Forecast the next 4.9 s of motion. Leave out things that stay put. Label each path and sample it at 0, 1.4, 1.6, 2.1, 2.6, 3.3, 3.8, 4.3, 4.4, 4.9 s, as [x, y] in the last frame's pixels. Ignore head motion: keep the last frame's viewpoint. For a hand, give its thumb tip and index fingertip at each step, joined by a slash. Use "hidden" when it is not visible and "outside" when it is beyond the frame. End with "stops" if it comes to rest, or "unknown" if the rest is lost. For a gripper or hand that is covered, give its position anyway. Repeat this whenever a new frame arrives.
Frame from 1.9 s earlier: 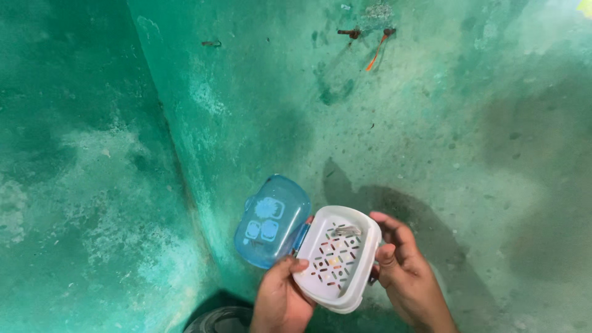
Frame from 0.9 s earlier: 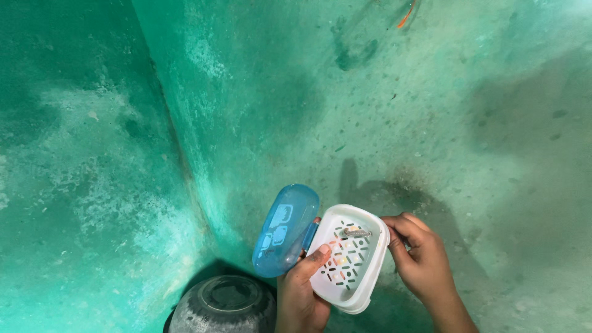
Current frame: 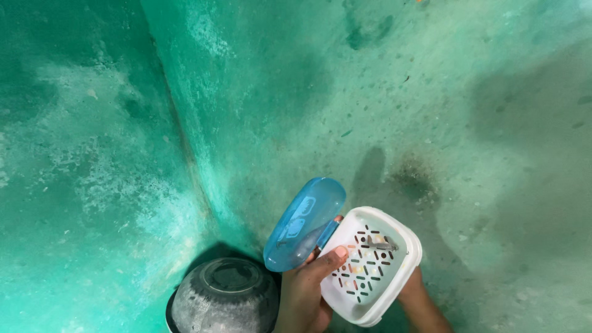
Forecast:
white soap box with blue lid: [367, 265] [351, 257] [342, 249] [356, 229] [400, 157] hidden hidden outside outside outside
patterned cloth strip: [381, 245] [350, 320] [381, 286] [367, 274] [500, 249] outside outside outside outside hidden
left hand: [342, 250]/[334, 223] [336, 250]/[328, 222] [326, 245]/[322, 219] [320, 216]/[338, 209] [320, 139]/[353, 115] unknown
right hand: [366, 257]/[367, 234] [340, 253]/[334, 242] [357, 250]/[351, 239] [400, 234]/[385, 208] outside/[482, 119] unknown

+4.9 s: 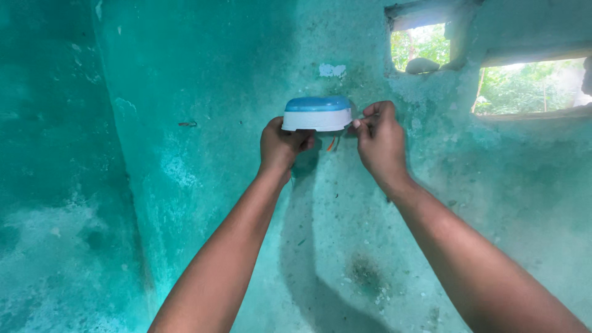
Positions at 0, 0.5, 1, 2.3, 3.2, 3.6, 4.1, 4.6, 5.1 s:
white soap box with blue lid: [317, 116] [316, 122] [321, 120] [337, 106] [340, 122] [337, 117] [330, 117] [338, 112] [327, 119]
patterned cloth strip: hidden hidden hidden [359, 174] [336, 197] [373, 179] [371, 162] [368, 143] [364, 176]
left hand: [305, 128]/[302, 123] [308, 138]/[312, 139] [321, 132]/[319, 138] [340, 121]/[334, 131] [341, 132]/[339, 140] [344, 130]/[335, 134] [338, 132]/[335, 134] [337, 159]/[331, 151] [346, 131]/[346, 130]
right hand: [358, 121]/[370, 111] [344, 137]/[348, 136] [328, 138]/[332, 137] [358, 119]/[355, 123] [351, 142]/[348, 151] [360, 127]/[362, 128] [355, 138]/[360, 138] [366, 151]/[371, 143] [360, 135]/[354, 88]

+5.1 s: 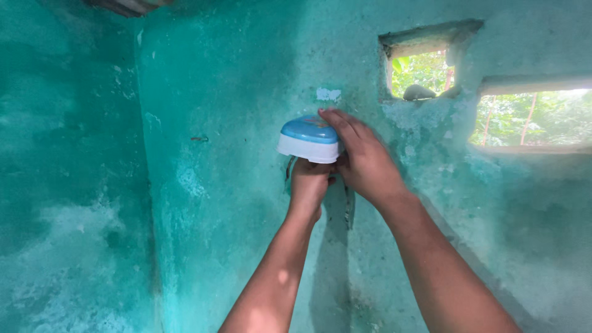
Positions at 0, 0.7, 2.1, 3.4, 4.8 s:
white soap box with blue lid: [309, 141] [307, 138] [296, 139] [307, 141] [307, 141]
patterned cloth strip: [348, 199] [340, 187] [339, 199] [337, 216] hidden
left hand: [331, 152]/[332, 151] [291, 150]/[290, 146] [293, 166]/[290, 167] [299, 163]/[293, 160] [303, 159]/[307, 164]
right hand: [337, 159]/[326, 114] [323, 144]/[311, 116] [306, 158]/[305, 108] [303, 165]/[307, 158] [308, 159]/[315, 155]

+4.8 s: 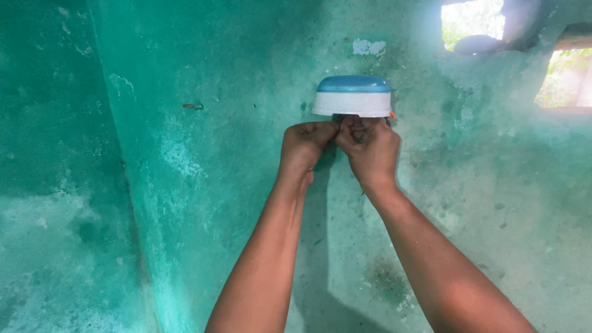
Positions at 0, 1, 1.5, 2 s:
left hand: [333, 124]/[337, 131] [332, 129]/[327, 135] [333, 130]/[333, 119] [341, 127]/[337, 116]

